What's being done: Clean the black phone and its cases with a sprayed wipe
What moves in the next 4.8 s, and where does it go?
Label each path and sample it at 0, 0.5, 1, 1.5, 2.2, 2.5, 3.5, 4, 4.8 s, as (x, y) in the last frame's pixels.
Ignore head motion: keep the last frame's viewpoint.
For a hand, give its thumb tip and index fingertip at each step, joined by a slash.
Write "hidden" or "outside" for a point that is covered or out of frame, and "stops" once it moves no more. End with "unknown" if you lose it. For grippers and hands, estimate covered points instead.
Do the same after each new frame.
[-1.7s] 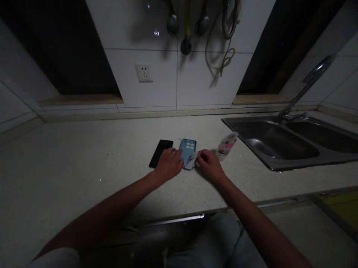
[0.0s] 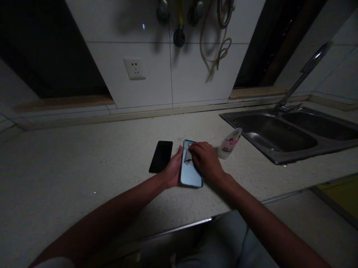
blue cartoon phone case: (191, 165) (188, 160) (191, 161) (193, 165) (190, 160) (193, 165) (186, 162) (180, 159) (178, 158)
small white wipe: (189, 156) (186, 173) (194, 163) (194, 165) (195, 168) (194, 149) (190, 147) (190, 151) (188, 151)
left hand: (184, 146)/(200, 153) (181, 146)/(197, 151) (183, 145)/(197, 150) (186, 146)/(201, 151) (181, 146)/(200, 151) (184, 148)/(200, 153) (177, 145)/(196, 154) (176, 144)/(193, 153) (175, 143)/(190, 152)
right hand: (193, 152)/(187, 151) (187, 169)/(178, 168) (199, 161)/(193, 162) (185, 149)/(179, 152) (200, 178)/(194, 181) (197, 154)/(191, 153) (195, 144)/(194, 145) (194, 152)/(191, 152) (189, 151)/(189, 153)

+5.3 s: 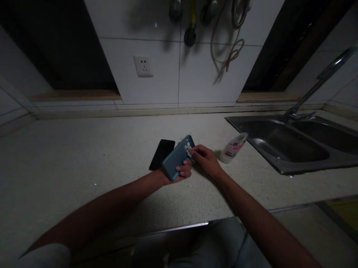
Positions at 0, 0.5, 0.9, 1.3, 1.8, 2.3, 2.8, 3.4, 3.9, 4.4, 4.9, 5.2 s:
blue cartoon phone case: (178, 158) (182, 159) (182, 159) (185, 160) (190, 167) (193, 169) (194, 164) (196, 172) (195, 165) stops
small white wipe: (190, 153) (190, 152) (190, 152) (200, 152) (194, 152) (192, 163) (191, 174) (196, 145) (193, 171) (199, 176) (203, 172) hidden
left hand: (183, 149)/(189, 154) (185, 149)/(191, 155) (186, 149)/(190, 155) (187, 152)/(189, 152) (186, 159)/(186, 151) (183, 149)/(188, 147) (183, 149)/(190, 149) (188, 153)/(189, 150) (184, 151)/(188, 149) stops
right hand: (191, 151)/(190, 153) (190, 151)/(191, 153) (190, 151)/(190, 153) (205, 141)/(203, 143) (195, 148)/(193, 144) (187, 160)/(177, 154) (198, 195)/(183, 192) (196, 157)/(187, 151) (192, 196)/(178, 193) (199, 198)/(188, 195) (208, 197)/(196, 193) (220, 189)/(207, 183)

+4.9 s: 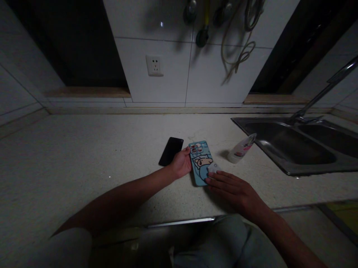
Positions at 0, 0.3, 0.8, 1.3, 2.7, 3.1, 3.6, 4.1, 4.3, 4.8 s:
blue cartoon phone case: (202, 163) (203, 163) (203, 163) (212, 159) (220, 155) stops
black smartphone: (171, 151) (171, 151) (171, 151) (171, 151) (179, 154) (187, 152) (187, 154) (190, 162) stops
small white wipe: (213, 169) hidden hidden hidden (197, 141) (197, 142) (196, 144) (196, 145) (187, 143) (186, 140)
left hand: (190, 148)/(196, 147) (191, 148)/(197, 147) (192, 146)/(203, 145) (204, 154)/(204, 149) (190, 149)/(185, 137) (194, 144)/(193, 142) (182, 137)/(195, 141) (187, 139)/(203, 148) (186, 139)/(202, 147) (186, 139)/(196, 144)
right hand: (218, 192)/(207, 189) (229, 186)/(217, 180) (200, 184)/(202, 164) (205, 174)/(208, 164) (191, 142)/(191, 136) (191, 142)/(193, 132) (196, 140)/(198, 133) (199, 146)/(199, 129) (192, 149)/(183, 141) (189, 152)/(181, 143)

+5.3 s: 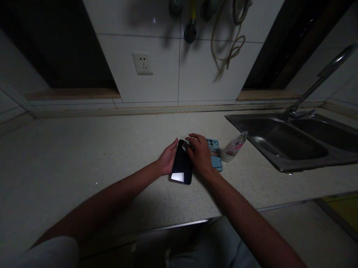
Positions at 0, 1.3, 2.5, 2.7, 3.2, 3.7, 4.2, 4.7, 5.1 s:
left hand: (179, 139)/(191, 145) (184, 143)/(194, 146) stops

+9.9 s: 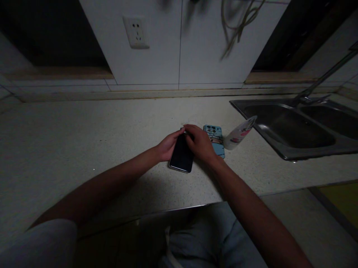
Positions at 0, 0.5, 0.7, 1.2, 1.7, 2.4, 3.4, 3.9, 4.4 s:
small white wipe: (183, 127) (184, 127) (184, 127) (182, 127) (182, 127) (187, 130) (194, 128) hidden hidden
left hand: (186, 130)/(195, 135) (185, 130)/(196, 134) (186, 129)/(196, 134) (184, 130)/(197, 136) (180, 128)/(193, 133) stops
right hand: (187, 136)/(179, 128) (187, 136)/(179, 129) (187, 136)/(180, 129) (186, 136)/(178, 129) (183, 141)/(173, 138) (188, 136)/(182, 132) (194, 127)/(189, 127) (194, 126)/(190, 131) (193, 124)/(192, 133)

